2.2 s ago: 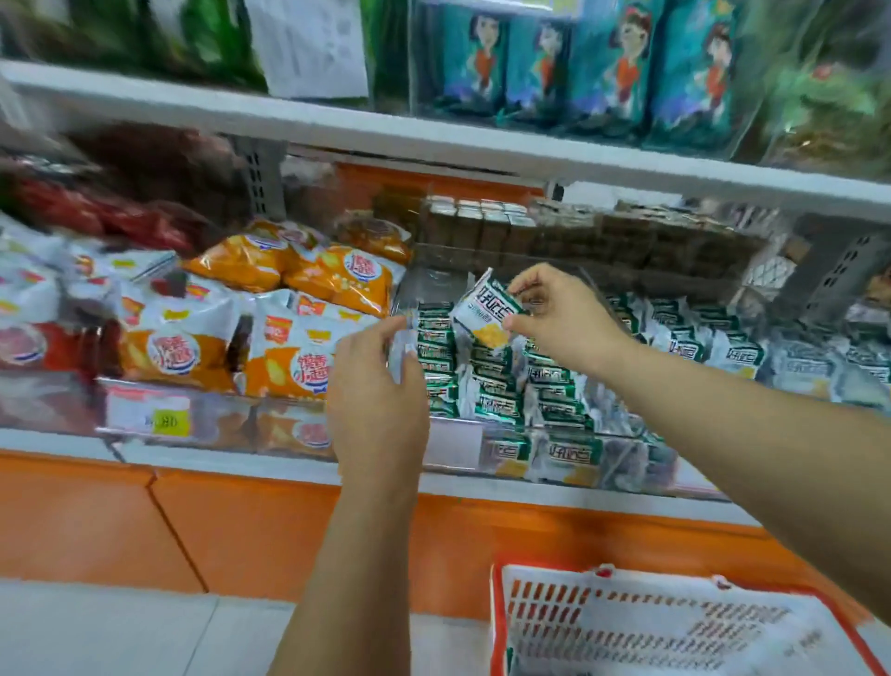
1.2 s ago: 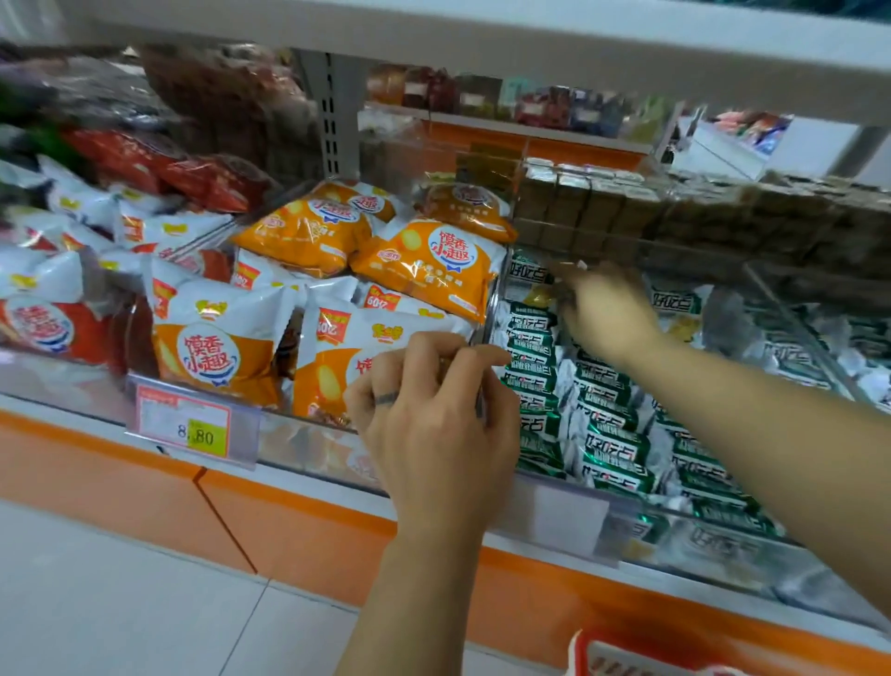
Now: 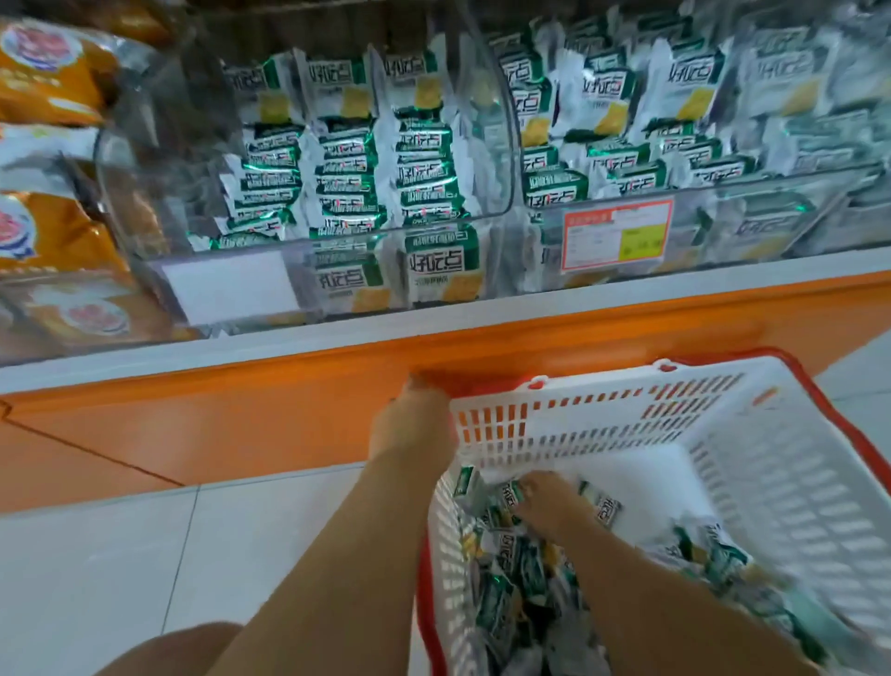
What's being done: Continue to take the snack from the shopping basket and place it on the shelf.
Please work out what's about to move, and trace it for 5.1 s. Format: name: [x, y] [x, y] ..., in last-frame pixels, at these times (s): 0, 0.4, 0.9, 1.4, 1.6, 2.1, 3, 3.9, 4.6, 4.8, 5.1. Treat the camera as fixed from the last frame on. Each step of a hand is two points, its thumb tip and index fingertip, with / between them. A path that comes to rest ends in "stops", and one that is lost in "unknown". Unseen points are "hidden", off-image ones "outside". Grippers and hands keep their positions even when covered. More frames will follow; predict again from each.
green and white snack packet: [510, 499] [508, 501] [491, 472] [312, 249] [230, 151] [256, 99] [262, 106] stops
green and white snack packet: hidden hidden hidden hidden hidden hidden hidden [591, 505] [585, 442] [525, 415] [345, 267]
left hand: [435, 417]/[443, 398] [437, 415]/[442, 386] [459, 424]/[469, 372] [304, 251]/[293, 229] [143, 162]/[104, 87] [111, 187]/[112, 151] [267, 178]/[287, 153] [466, 454]/[480, 439] [491, 440]/[504, 422] [507, 409]/[519, 371] [292, 268]/[261, 149]
right hand: [517, 503]/[516, 487] [509, 506]/[522, 500] [495, 464]/[486, 435] [318, 254]/[312, 159] [248, 140]/[238, 89] [255, 82]/[265, 51] [347, 229]/[323, 220] [586, 523]/[594, 470] [603, 465]/[541, 403] [545, 438]/[465, 352] [370, 251]/[388, 176]

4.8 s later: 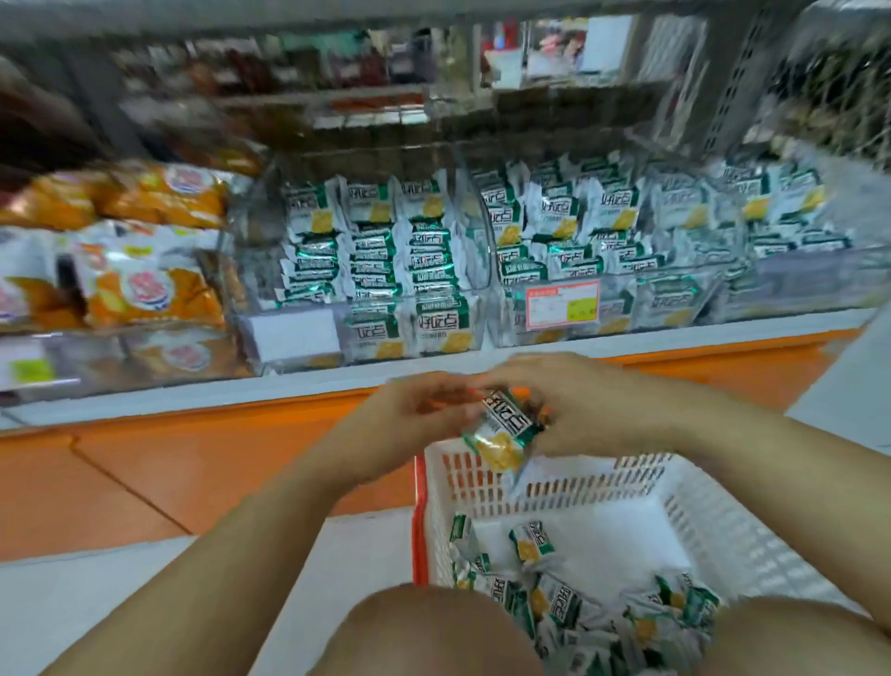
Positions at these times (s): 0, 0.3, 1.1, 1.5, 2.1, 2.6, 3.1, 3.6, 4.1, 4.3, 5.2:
green and white snack packet: [503, 431] [378, 318] [369, 203] [371, 210] [370, 206] [370, 206] [370, 206] [370, 206] [370, 206] [370, 206] hidden
green and white snack packet: [530, 542] [530, 542] [530, 542] [530, 542] [530, 542] [530, 534] [507, 546] [487, 483] [426, 287] [401, 230] [377, 210]
left hand: [486, 412]/[495, 388] [351, 311]/[338, 244] [370, 197]/[362, 172] [358, 209]/[355, 178] [396, 428]/[415, 418] [432, 481]/[440, 459] [429, 484]/[440, 463] [448, 473]/[446, 432] [411, 279]/[407, 252] [392, 218]/[384, 195] [422, 206]/[417, 174]
right hand: [514, 439]/[457, 377] [400, 302]/[410, 260] [472, 251]/[471, 203] [472, 251]/[470, 202] [489, 395]/[482, 397] [521, 528]/[542, 515] [513, 552]/[516, 539] [487, 475]/[467, 450] [468, 257]/[463, 213] [492, 254]/[482, 214] [487, 251]/[477, 208]

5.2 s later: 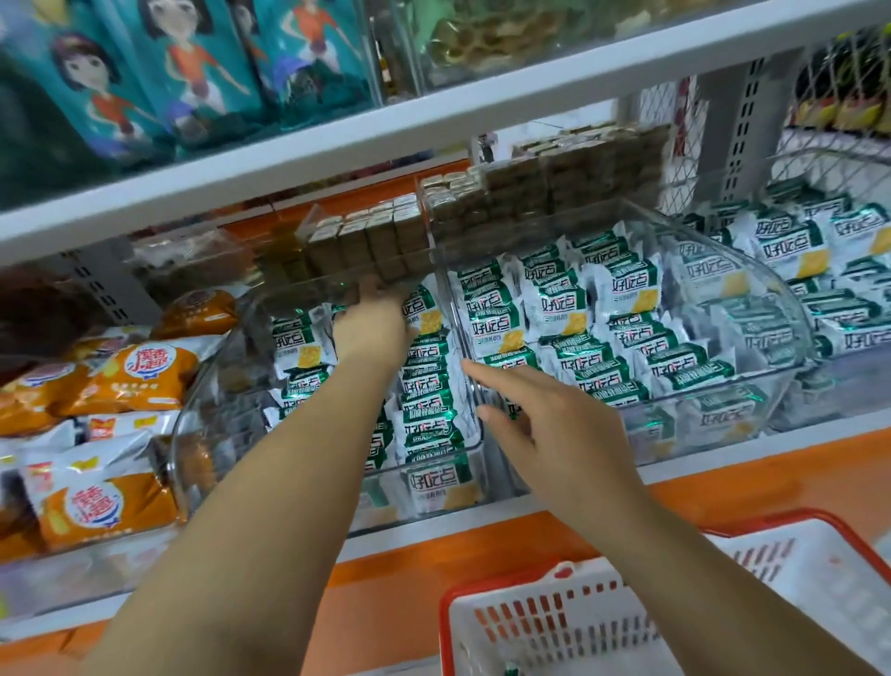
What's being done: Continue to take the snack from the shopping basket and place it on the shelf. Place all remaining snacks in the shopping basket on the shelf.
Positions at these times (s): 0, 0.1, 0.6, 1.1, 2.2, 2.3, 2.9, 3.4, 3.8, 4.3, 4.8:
green and white snack packet: [360, 343] [360, 339] [357, 325] stops
green and white snack packet: hidden hidden hidden outside [458, 648] [426, 610] [399, 343] [420, 328] stops
left hand: [412, 323]/[403, 289] [413, 318]/[398, 289] [393, 606]/[419, 587] outside/[482, 640] outside/[431, 582] [412, 632]/[404, 549] [393, 348]/[360, 320] [418, 336]/[380, 323] [408, 346]/[389, 309] [460, 664]/[461, 609] [462, 656]/[474, 624]
right hand: [474, 403]/[455, 354] [484, 403]/[464, 359] [476, 581]/[473, 582] outside outside/[409, 605] [401, 644]/[380, 557] [484, 424]/[471, 357] [479, 420]/[470, 352] [496, 444]/[478, 423] [556, 674]/outside outside

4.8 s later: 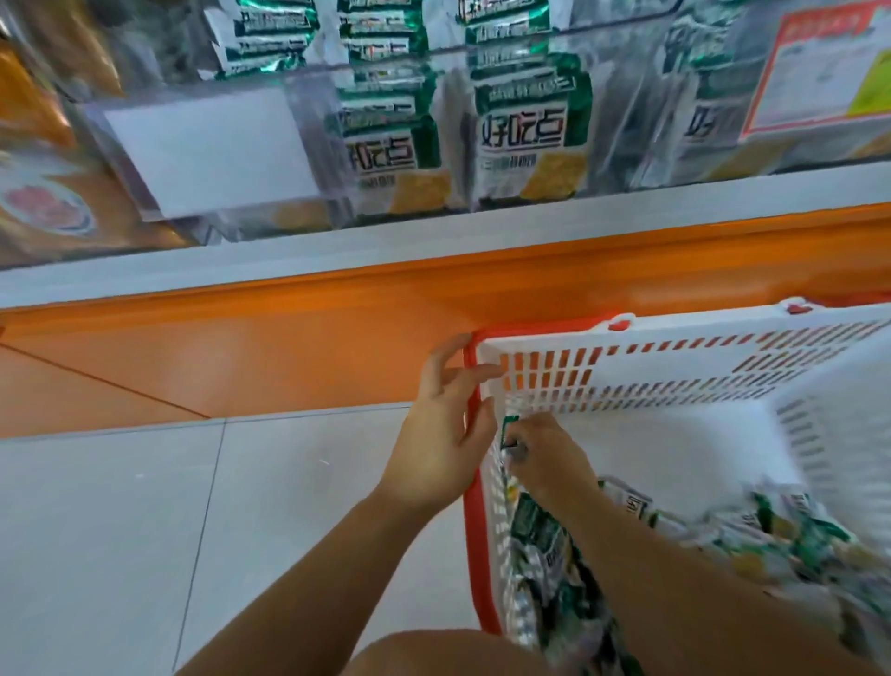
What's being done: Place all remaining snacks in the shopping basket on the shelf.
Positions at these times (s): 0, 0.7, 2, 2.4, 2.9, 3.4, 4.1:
green and white snack packet: [512, 436] [534, 400] outside stops
green and white snack packet: hidden hidden hidden hidden [534, 534] [531, 524] [558, 517]
left hand: [490, 394]/[505, 367] [448, 397]/[458, 336] outside outside [466, 384]/[489, 355] [493, 400]/[511, 380] [558, 432]/[517, 295]
right hand: [510, 444]/[508, 448] [558, 355]/[540, 366] [638, 9]/outside [670, 19]/outside [553, 411]/[540, 398] [521, 558]/[538, 486] [511, 394]/[577, 419]

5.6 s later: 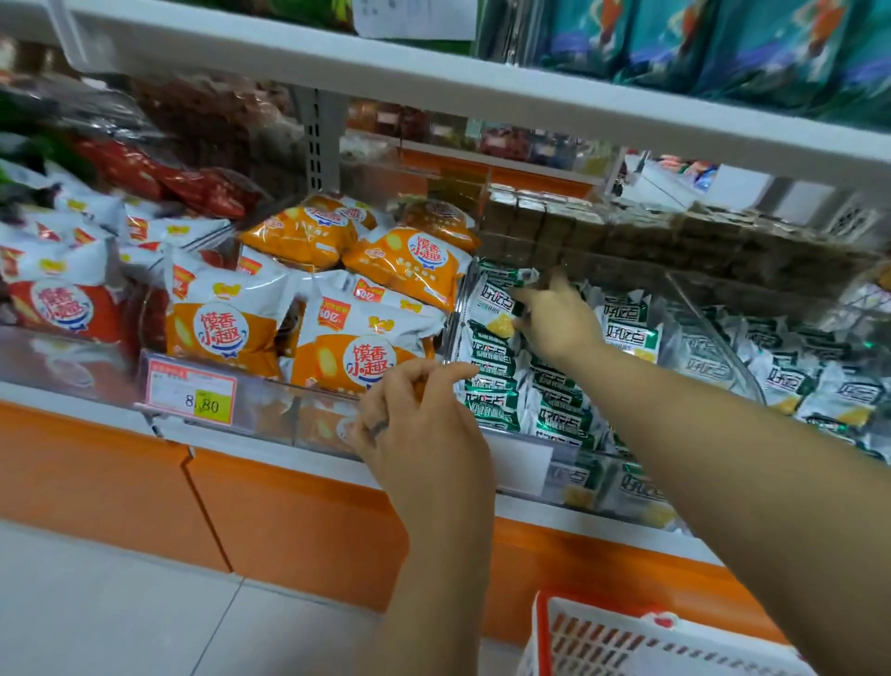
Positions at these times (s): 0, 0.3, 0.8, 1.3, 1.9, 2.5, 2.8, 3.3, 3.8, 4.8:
green and white snack packet: outside outside outside outside outside outside [731, 481] [504, 314] [491, 327] [493, 327]
left hand: [447, 405]/[469, 370] [470, 401]/[490, 372] [588, 634]/[600, 625] outside outside [872, 592]/[877, 570] [716, 471]/[697, 436] [465, 397]/[448, 340] [472, 401]/[463, 351] outside/[591, 666]
right hand: [520, 312]/[511, 282] [543, 351]/[527, 319] outside outside outside outside [757, 483]/[791, 469] [520, 312]/[523, 298] [506, 323]/[504, 308] outside

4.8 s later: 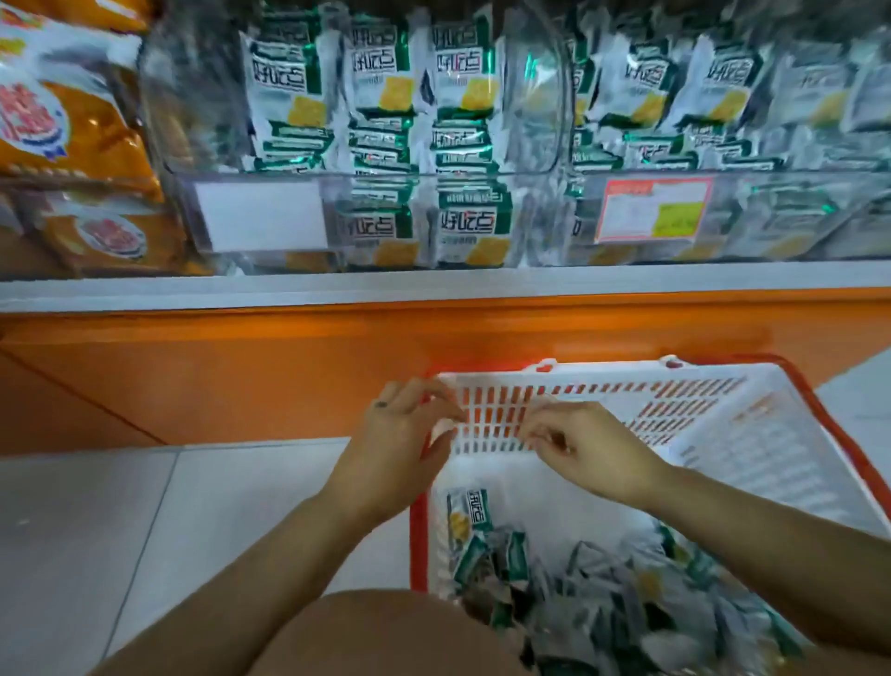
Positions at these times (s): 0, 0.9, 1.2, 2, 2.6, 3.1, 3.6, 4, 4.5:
green and white snack packet: hidden [544, 494] [584, 409] [381, 43] [374, 91] stops
green and white snack packet: hidden hidden hidden hidden hidden hidden [596, 565] [592, 561] [593, 493]
left hand: [450, 427]/[461, 414] [459, 444]/[475, 428] [566, 398]/[557, 340] [226, 104]/[210, 37] [226, 128]/[238, 87] [427, 213]/[449, 210] [486, 427]/[502, 419] [490, 453]/[499, 448] [495, 447]/[510, 441]
right hand: [527, 433]/[512, 433] [551, 471]/[544, 471] [594, 364]/[610, 359] [400, 37]/outside [383, 69]/[372, 46] [441, 114]/[404, 89] [581, 438]/[569, 447] [610, 565]/[602, 549] [614, 474]/[607, 476]

